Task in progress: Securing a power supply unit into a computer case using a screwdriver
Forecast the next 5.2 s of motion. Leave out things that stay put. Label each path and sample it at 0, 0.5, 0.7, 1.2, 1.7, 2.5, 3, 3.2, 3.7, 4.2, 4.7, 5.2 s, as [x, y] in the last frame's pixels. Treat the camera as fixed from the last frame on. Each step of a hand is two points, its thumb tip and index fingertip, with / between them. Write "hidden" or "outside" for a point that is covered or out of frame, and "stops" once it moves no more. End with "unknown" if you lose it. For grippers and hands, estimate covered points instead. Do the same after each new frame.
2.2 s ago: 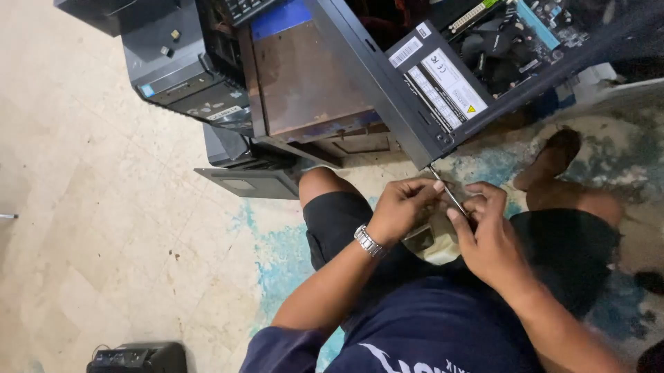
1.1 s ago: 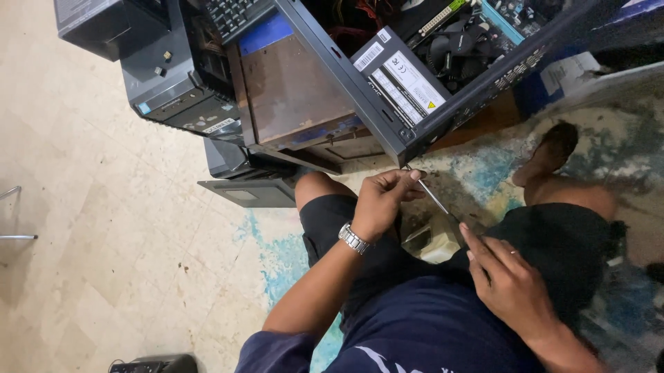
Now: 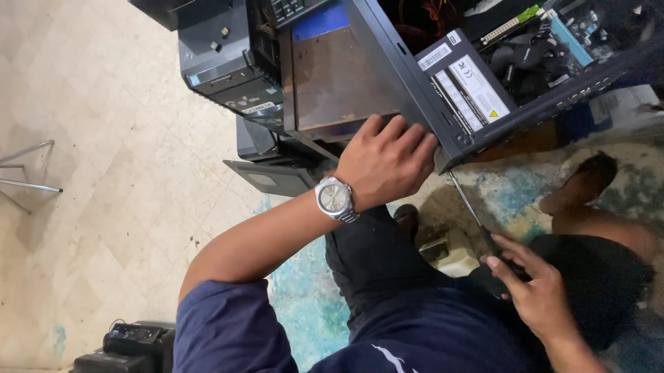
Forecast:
black-handled screwdriver: [481, 226] [485, 224] [485, 222] [479, 226] [483, 221] [482, 220] [471, 229] [484, 220] [476, 225] [474, 233] [477, 232] [562, 218]
left hand: [431, 147]/[416, 150] [439, 131]/[427, 115] [458, 39]/outside [457, 51]/[451, 27] [460, 48]/[428, 52] [458, 51]/[425, 55] [457, 48]/[427, 47] [457, 46]/[425, 54] [457, 49]/[429, 48] [460, 47]/[424, 54] [460, 49]/[431, 48] [464, 58]/[465, 17]
right hand: [489, 262]/[494, 237] [498, 256]/[504, 246] [499, 249]/[501, 237] [500, 250]/[486, 232] [503, 253]/[500, 228] [491, 247]/[489, 220] [479, 268]/[479, 241] [500, 248]/[495, 223] [489, 258]/[487, 241] [490, 256]/[476, 242] [492, 257]/[483, 230] [567, 260]/[576, 226]

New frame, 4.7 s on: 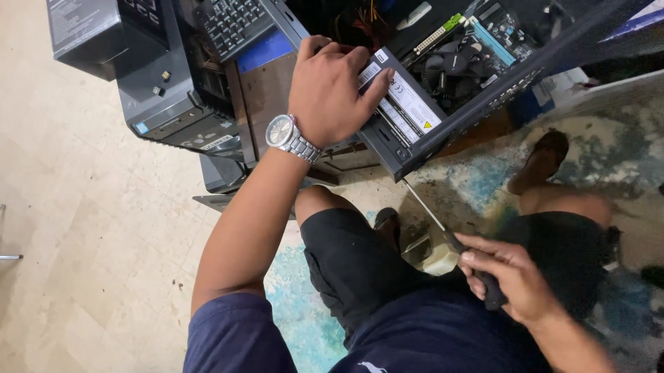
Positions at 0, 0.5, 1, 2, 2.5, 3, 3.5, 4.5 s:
black-handled screwdriver: [448, 234] [519, 214] [519, 202] [537, 203] [528, 201] [534, 193] [532, 201] [522, 200]
left hand: [391, 72]/[367, 71] [396, 80]/[391, 40] [411, 83]/[385, 46] [417, 71]/[378, 52] [417, 74]/[378, 52] [415, 77]/[377, 49] [415, 78]/[377, 50] [422, 69]/[384, 43]
right hand: [467, 257]/[455, 231] [531, 254]/[532, 220] [537, 243]/[531, 207] [571, 229]/[540, 203] [546, 236]/[548, 212] [557, 227]/[551, 190] [554, 230]/[529, 199] [546, 238]/[526, 185]

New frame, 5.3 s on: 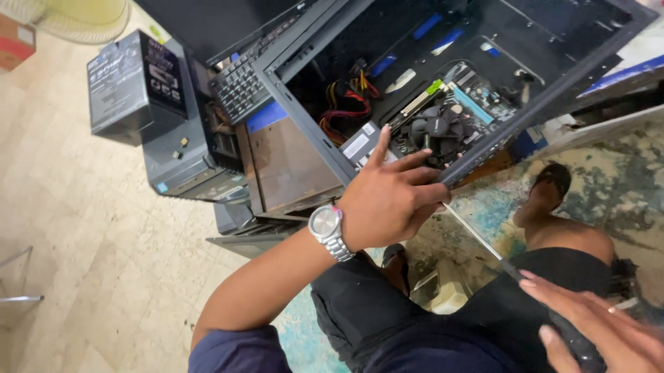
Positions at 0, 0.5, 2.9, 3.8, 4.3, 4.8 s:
black-handled screwdriver: [505, 264] [507, 258] [520, 269] [472, 302] [483, 298] [482, 260]
small metal screw: hidden hidden hidden [414, 257] [423, 255] [430, 208]
left hand: [440, 205]/[441, 205] [399, 135]/[372, 114] [276, 158]/[266, 162] [418, 265]/[417, 263] [420, 256]/[423, 250] [434, 216]/[436, 207]
right hand: [532, 325]/[514, 272] [543, 295]/[523, 260] [541, 306]/[533, 275] [505, 339]/[488, 308] [527, 326]/[505, 296] [508, 301]/[493, 267]

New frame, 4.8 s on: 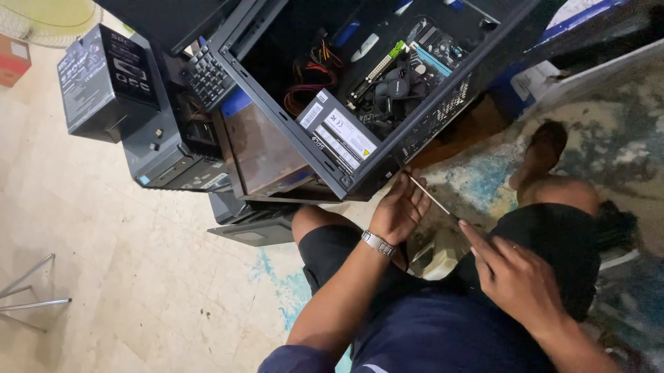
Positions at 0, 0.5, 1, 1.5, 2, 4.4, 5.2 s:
black-handled screwdriver: [453, 218] [449, 215] [446, 218] [450, 218] [452, 213] hidden [419, 200]
left hand: [407, 180]/[409, 171] [403, 179]/[409, 171] [402, 180]/[409, 172] [413, 190]/[419, 180] [417, 186]/[417, 184] unknown
right hand: [481, 255]/[463, 223] [475, 253]/[459, 221] [465, 255]/[457, 225] [480, 240]/[470, 224] [486, 266]/[475, 241] unknown

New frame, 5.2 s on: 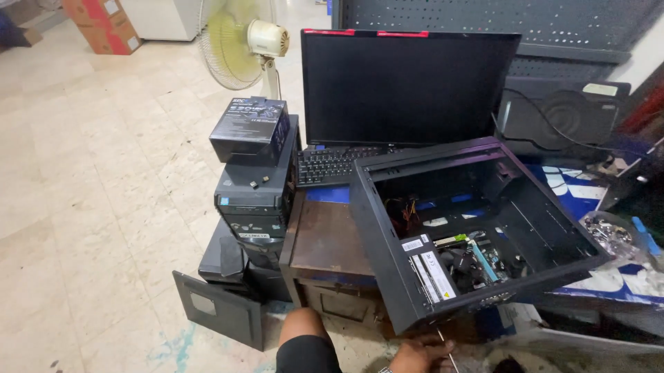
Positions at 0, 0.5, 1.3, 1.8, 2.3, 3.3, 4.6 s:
black-handled screwdriver: [453, 363] outside outside outside outside outside outside
left hand: [453, 341]/[450, 342] [444, 339]/[444, 341] [425, 365]/[434, 354] unknown

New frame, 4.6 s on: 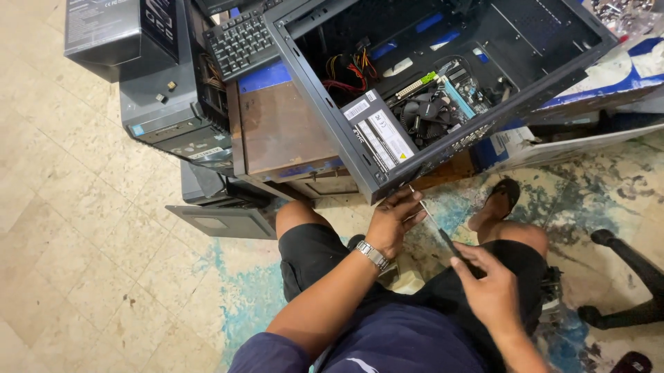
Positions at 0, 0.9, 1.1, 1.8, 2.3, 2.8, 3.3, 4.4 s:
left hand: [420, 200]/[415, 194] [424, 200]/[423, 195] [423, 200]/[425, 190] [420, 199]/[421, 192] [421, 200]/[421, 197] [408, 195]/[411, 189] stops
right hand: [456, 259]/[455, 244] [441, 246]/[448, 246] [450, 241]/[442, 245] [445, 245]/[434, 255] [440, 249]/[438, 252] [434, 251]/[445, 245] [440, 238]/[440, 251] [434, 250]/[450, 247]

